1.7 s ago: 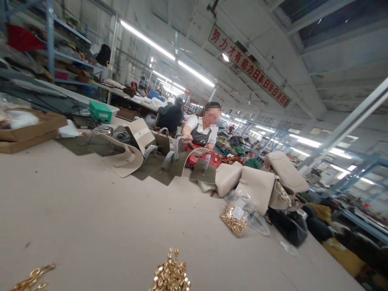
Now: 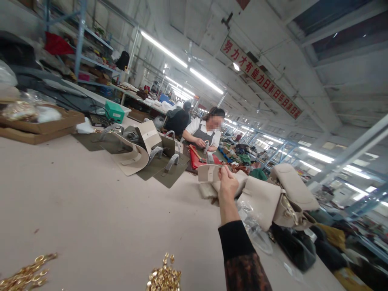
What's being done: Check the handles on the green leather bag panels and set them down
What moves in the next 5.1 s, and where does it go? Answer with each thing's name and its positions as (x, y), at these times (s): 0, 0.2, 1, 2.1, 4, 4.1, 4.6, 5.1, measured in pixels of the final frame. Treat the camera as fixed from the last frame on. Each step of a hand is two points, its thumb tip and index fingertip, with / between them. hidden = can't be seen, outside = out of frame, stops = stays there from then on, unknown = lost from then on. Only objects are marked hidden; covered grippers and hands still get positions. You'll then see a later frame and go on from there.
green leather panel with wrapped handle: (212, 172) (212, 186) (180, 252) (181, 248) (190, 231) (191, 231) (215, 211) (204, 202)
right hand: (222, 168)/(223, 166) (243, 163)/(239, 160) (210, 256)/(200, 238) (205, 258)/(197, 238) (208, 251)/(204, 238) (209, 243)/(206, 231) (226, 211)/(223, 203) (215, 188)/(216, 181)

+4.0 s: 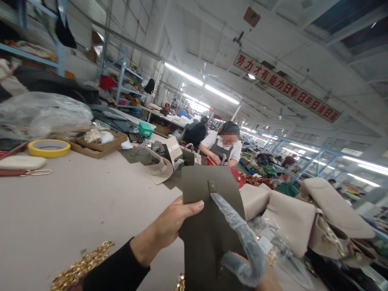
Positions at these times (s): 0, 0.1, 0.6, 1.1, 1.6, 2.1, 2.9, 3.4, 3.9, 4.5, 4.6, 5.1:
green leather panel with wrapped handle: (215, 230) (216, 232) (236, 221) (224, 212) (229, 213) (229, 213) (229, 213) (229, 213) hidden hidden hidden hidden
green leather panel with wrapped handle: (176, 179) (176, 179) (176, 179) (176, 179) (180, 178) (182, 180) (211, 225) (211, 225) (216, 225) (223, 218) (223, 218) (225, 228)
left hand: (206, 205)/(208, 199) (207, 204)/(209, 196) (192, 224)/(192, 215) (187, 230)/(193, 229) (187, 226)/(192, 230) (178, 201)/(187, 207) (190, 207)/(201, 213) (192, 207)/(203, 214) (193, 209)/(204, 213) (200, 212)/(208, 210) (199, 212)/(207, 210) (199, 216)/(207, 214)
right hand: (231, 257)/(226, 246) (231, 251)/(228, 240) (247, 223)/(244, 216) (235, 200)/(235, 193) (184, 175)/(186, 178) (206, 178)/(203, 179) (233, 210)/(239, 204) (225, 214)/(225, 202) (225, 221)/(225, 207) (224, 226)/(223, 212) (224, 225)/(223, 213) (231, 218)/(228, 210)

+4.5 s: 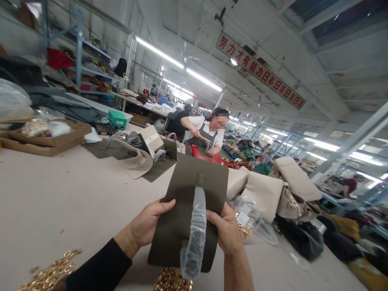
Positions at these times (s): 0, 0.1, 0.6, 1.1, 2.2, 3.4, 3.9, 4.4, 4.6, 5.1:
green leather panel with wrapped handle: (190, 212) (190, 212) (189, 223) (192, 222) (207, 223) (207, 221) (205, 223) (205, 223) (203, 224) (196, 228)
left hand: (179, 203)/(188, 200) (179, 203)/(187, 200) (179, 207)/(188, 203) (181, 207)/(190, 205) (189, 230)/(196, 224) (188, 224)/(192, 222) (189, 225)/(194, 222) (189, 225)/(194, 221) (188, 224)/(193, 221) (188, 219)/(192, 223)
right hand: (204, 212)/(204, 199) (205, 212)/(204, 200) (211, 204)/(209, 196) (210, 204)/(209, 196) (224, 199)/(223, 193) (226, 197)/(227, 191) (223, 198)/(224, 192) (222, 198)/(223, 192) (220, 198)/(221, 192) (215, 200)/(216, 191)

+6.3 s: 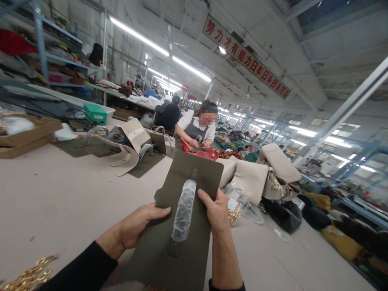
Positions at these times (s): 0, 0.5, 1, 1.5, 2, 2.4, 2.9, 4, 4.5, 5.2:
green leather panel with wrapped handle: (179, 220) (176, 219) (165, 189) (159, 181) (153, 192) (149, 199) (150, 198) (145, 192) stops
left hand: (174, 210)/(180, 209) (172, 206)/(177, 204) (161, 187)/(168, 182) (157, 182)/(161, 177) unknown
right hand: (200, 189)/(203, 179) (204, 184)/(210, 177) (193, 190)/(194, 180) (185, 194)/(185, 192) (185, 198)/(190, 190) (179, 201)/(180, 196) (161, 210)/(161, 214) stops

